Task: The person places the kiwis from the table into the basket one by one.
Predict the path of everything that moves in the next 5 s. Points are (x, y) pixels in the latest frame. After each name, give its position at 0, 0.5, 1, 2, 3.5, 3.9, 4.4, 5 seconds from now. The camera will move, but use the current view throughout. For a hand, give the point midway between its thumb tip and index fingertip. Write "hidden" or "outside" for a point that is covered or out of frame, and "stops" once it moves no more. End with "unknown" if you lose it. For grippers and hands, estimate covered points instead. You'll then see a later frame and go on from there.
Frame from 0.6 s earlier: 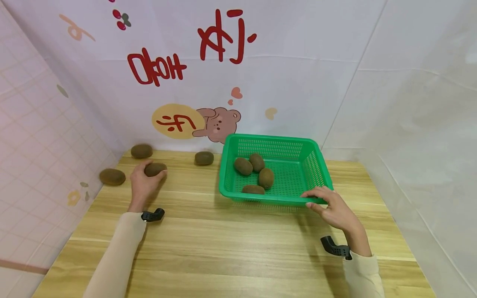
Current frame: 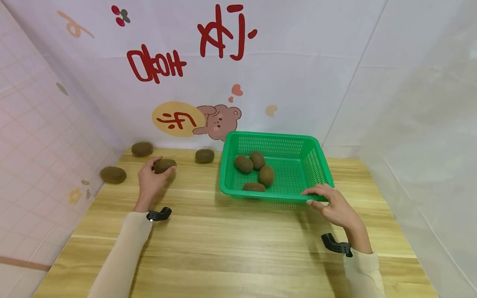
brown kiwi: (165, 166) (173, 164) (181, 162) (199, 156) (232, 158) (239, 182) stops
left hand: (167, 162) (176, 159) (184, 158) (202, 153) (237, 156) (239, 157) (230, 153) (214, 153)

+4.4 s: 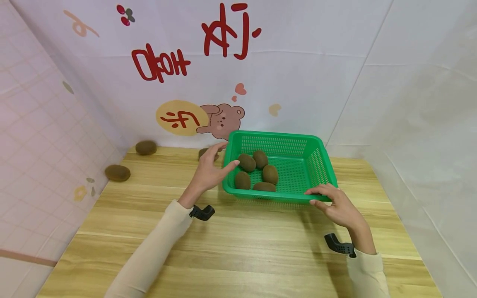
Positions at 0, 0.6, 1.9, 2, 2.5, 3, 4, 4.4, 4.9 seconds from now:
brown kiwi: (117, 173) (117, 173) (117, 173) (117, 173) (117, 173) (120, 173) (127, 174) (130, 173) (140, 169)
left hand: (233, 152) (217, 152) (168, 146) (164, 146) (145, 149) (131, 154) (127, 170) (130, 172) (138, 167)

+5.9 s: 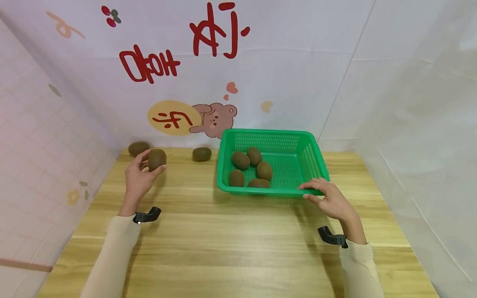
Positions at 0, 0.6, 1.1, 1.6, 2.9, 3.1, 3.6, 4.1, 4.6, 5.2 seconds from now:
brown kiwi: (157, 160) (172, 157) (182, 156) (195, 157) (230, 152) (235, 153) (250, 165) (248, 169) stops
left hand: (157, 157) (173, 155) (183, 155) (197, 156) (234, 151) (239, 152) (245, 152) (238, 151) (226, 146) (211, 146)

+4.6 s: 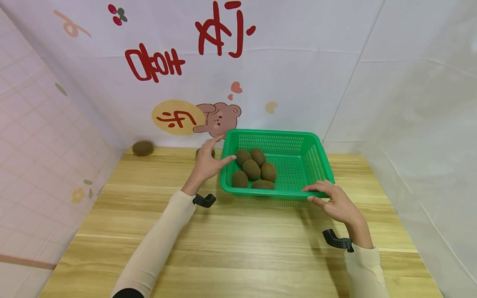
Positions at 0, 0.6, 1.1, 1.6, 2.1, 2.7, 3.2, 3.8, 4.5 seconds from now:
brown kiwi: (204, 154) (204, 154) (204, 154) (207, 154) (206, 155) (207, 153) (207, 150) (212, 146) (228, 145)
left hand: (230, 146) (215, 146) (207, 149) (207, 151) (207, 153) (207, 151) (207, 148) (212, 144) (229, 140)

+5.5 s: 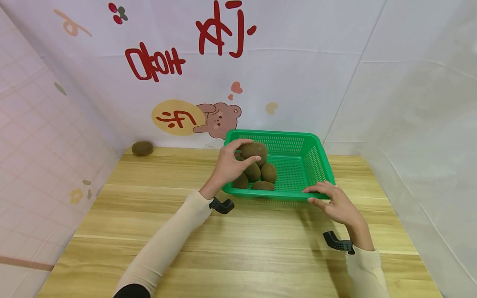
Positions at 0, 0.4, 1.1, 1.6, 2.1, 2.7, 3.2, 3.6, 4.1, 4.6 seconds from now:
brown kiwi: (254, 151) (263, 153) (278, 162) (290, 162) stops
left hand: (257, 150) (267, 153) (279, 160) (274, 159) (264, 151) (245, 143) (224, 139) (205, 136) (183, 136) (165, 138)

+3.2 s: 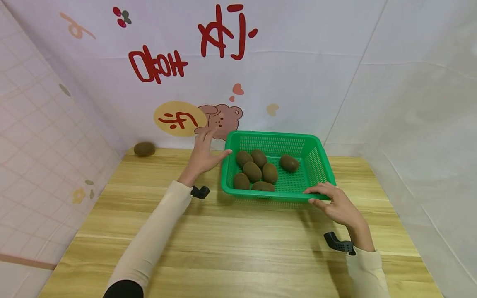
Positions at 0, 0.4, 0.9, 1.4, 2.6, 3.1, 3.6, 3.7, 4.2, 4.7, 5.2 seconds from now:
brown kiwi: (145, 149) (145, 149) (145, 149) (145, 149) (147, 149) (147, 152) (148, 151) (148, 152) (154, 153) (166, 152) (179, 148)
left hand: (225, 140) (207, 137) (185, 137) (167, 139) (149, 149) (149, 150) (149, 149) (150, 149) (155, 150) (166, 149) (180, 145)

